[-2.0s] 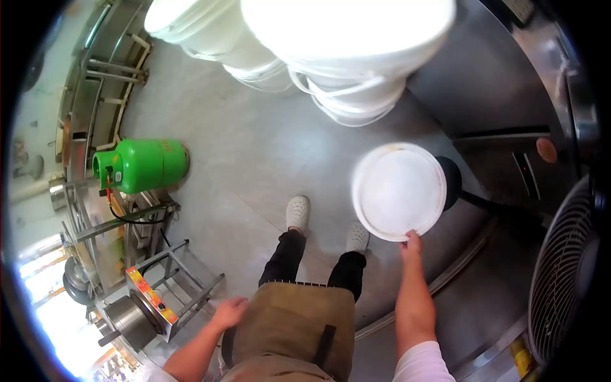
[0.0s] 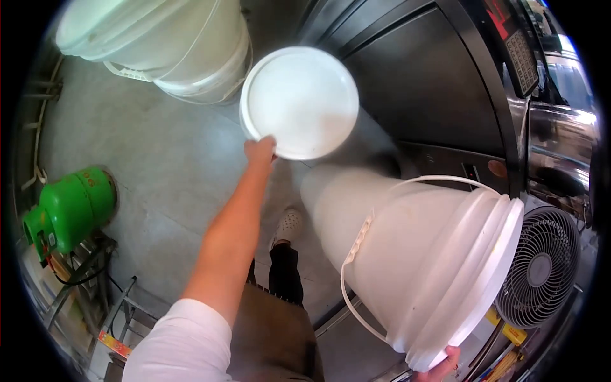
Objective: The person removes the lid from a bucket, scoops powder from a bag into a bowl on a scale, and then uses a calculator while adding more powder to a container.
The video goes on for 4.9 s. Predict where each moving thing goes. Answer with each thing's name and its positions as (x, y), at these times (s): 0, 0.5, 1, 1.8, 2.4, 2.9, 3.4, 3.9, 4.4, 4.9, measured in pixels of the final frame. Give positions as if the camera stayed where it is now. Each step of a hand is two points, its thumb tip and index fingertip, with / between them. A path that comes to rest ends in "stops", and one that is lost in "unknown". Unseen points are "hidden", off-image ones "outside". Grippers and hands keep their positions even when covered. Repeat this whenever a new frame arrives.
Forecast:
white lidded bucket with yellow specks: (323, 191) (323, 191) (323, 191) (355, 213) (355, 163) stops
white lidded bucket: (430, 267) (425, 199) (303, 109) (280, 111) stops
white bucket of powder: (298, 105) (229, 202) (205, 231) (202, 231) (228, 242) (283, 268) (333, 296) (345, 299) stops
round white bucket lid: (300, 102) (228, 202) (198, 242) (194, 245) (227, 252) (289, 272) (335, 296) (349, 342) outside outside
left hand: (273, 142)/(262, 141) (214, 247)/(209, 240) (189, 277)/(187, 273) (158, 230)/(154, 221) (194, 226)/(192, 215) (282, 246)/(274, 232) (333, 291)/(330, 275) (312, 310)/(305, 300) (314, 354)/(308, 351) (313, 381)/(306, 374)
right hand: (449, 347)/(449, 335) (452, 289)/(450, 263) (337, 147)/(335, 144) (372, 255)/(370, 256) (268, 263)/(259, 268) (324, 292)/(312, 290) (359, 311)/(359, 313) (348, 370)/(355, 371) outside outside

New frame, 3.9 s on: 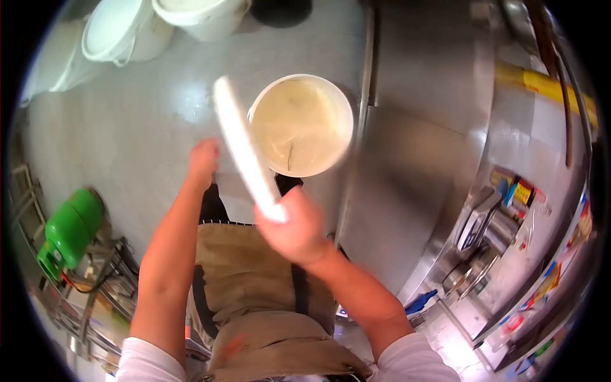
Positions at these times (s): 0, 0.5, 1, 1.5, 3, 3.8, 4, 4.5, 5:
round white bucket lid: (247, 148) (368, 313) (441, 304) (435, 278) stops
clear plastic bag of powder: (302, 127) (302, 127) (302, 127) (298, 131) (293, 156) (328, 164) (314, 161) (330, 158) (322, 155)
left hand: (217, 143)/(215, 139) (205, 199)/(210, 201) (259, 268)/(249, 254) (296, 176)/(294, 159) (283, 173)/(275, 174) (323, 167)/(316, 157) (297, 116)/(281, 131) (282, 114)/(268, 130) (275, 109)/(276, 110)
right hand: (260, 208)/(279, 208) (350, 357)/(363, 362) (415, 329)/(420, 338) (382, 309)/(393, 304) (285, 214)/(293, 191) (412, 162)/(411, 158) (406, 196)/(397, 193) (333, 199)/(327, 190) (289, 126)/(290, 128)

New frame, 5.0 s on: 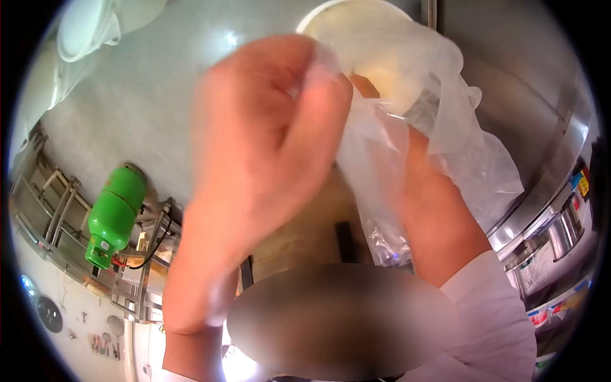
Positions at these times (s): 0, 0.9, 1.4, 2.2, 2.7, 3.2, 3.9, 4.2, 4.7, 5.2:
clear plastic bag of powder: (406, 124) (400, 129) (386, 115) (426, 105) (466, 157) (447, 142) (424, 113) stops
long-handled metal ladle: (408, 105) (361, 73) (400, 133) (449, 188) (483, 251) (489, 329) hidden hidden (566, 263) (561, 263)
left hand: (330, 69)/(332, 64) (367, 117)/(350, 101) (437, 260)/(382, 234) (508, 134)/(546, 122) (554, 253)/(545, 229) (434, 285)/(397, 255) (344, 213)/(319, 189) (292, 182)/(284, 177) (450, 249)/(384, 216) (406, 216)/(378, 202)
right hand: (344, 65)/(346, 68) (364, 63)/(356, 69) (404, 165)/(401, 174) (440, 222)/(423, 222) (464, 279)/(453, 285) (471, 346)/(457, 345) (516, 377)/(508, 381) unknown

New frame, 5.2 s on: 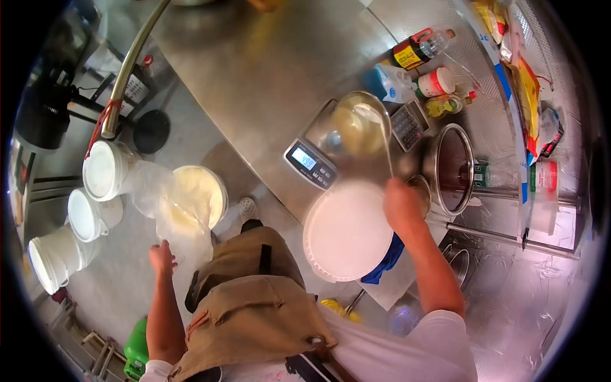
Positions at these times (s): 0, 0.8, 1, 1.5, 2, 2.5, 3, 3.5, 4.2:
clear plastic bag of powder: (178, 208) (178, 208) (171, 216) (170, 210) (173, 213) (170, 215) (171, 215) (169, 217) (168, 220)
long-handled metal ladle: (385, 143) (261, 215) (171, 252) (195, 195) (199, 213) (176, 223) (163, 249) (163, 266) (197, 274)
left hand: (166, 242)/(166, 245) (149, 250)/(153, 257) (143, 251)/(150, 259) (145, 251)/(150, 261) (147, 254)/(152, 259) (146, 255)/(150, 266) (146, 256)/(150, 265) (142, 250)/(153, 261) (153, 242)/(162, 252)
right hand: (392, 189)/(393, 191) (298, 274)/(284, 284) (197, 279)/(198, 289) (195, 212)/(197, 213) (202, 227)/(204, 228) (182, 234)/(184, 238) (176, 266)/(182, 272) (181, 290)/(188, 297) (226, 313)/(232, 318)

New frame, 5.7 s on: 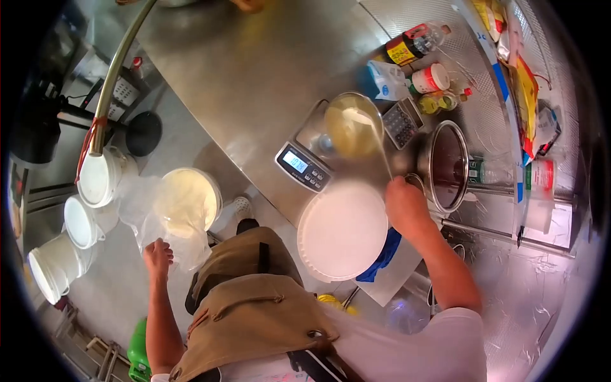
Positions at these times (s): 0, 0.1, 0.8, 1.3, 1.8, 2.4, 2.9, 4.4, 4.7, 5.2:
long-handled metal ladle: (377, 140) (379, 141) (378, 144) (385, 155) (199, 263) (175, 230) (166, 217) (159, 281) (154, 280) (164, 275)
left hand: (161, 240)/(167, 247) (159, 242)/(165, 249) (153, 258)/(157, 262) (153, 260)/(147, 263) (148, 265)/(151, 269) (148, 269)/(149, 276) (146, 266)/(150, 272) (121, 272)/(128, 271) (127, 273)/(135, 270) (127, 279)/(135, 276)
right hand: (393, 190)/(395, 194) (391, 192)/(394, 195) (381, 192)/(383, 198) (383, 197)/(378, 203) (239, 305)/(236, 314) (180, 220)/(181, 223) (171, 228)/(173, 230) (182, 300)/(187, 306) (176, 300)/(182, 306) (181, 286)/(184, 291)

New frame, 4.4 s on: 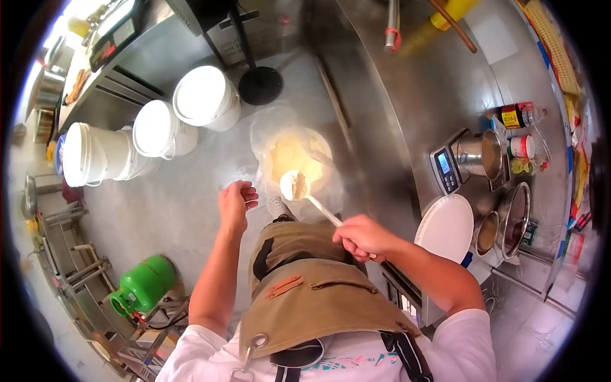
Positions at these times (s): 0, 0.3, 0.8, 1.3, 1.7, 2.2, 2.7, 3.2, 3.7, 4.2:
long-handled metal ladle: (318, 204) (315, 201) (310, 204) (314, 193) (318, 197) (330, 210) (400, 209) (487, 192) (514, 178) (503, 177)
left hand: (241, 182)/(250, 185) (241, 187)/(252, 189) (236, 194)/(247, 196) (233, 206)/(243, 208) (236, 202)/(246, 204) (244, 198)/(252, 200) (261, 191)/(269, 196) (261, 189)/(267, 195) (258, 203)/(263, 206) (244, 218)/(248, 222)
right hand: (341, 233)/(339, 243) (338, 230)/(337, 240) (329, 223)/(327, 229) (328, 209)/(327, 214) (335, 218)/(333, 224) (351, 235)/(350, 245) (421, 240)/(417, 248) (501, 221)/(498, 229) (522, 203)/(518, 210) (501, 203)/(498, 209)

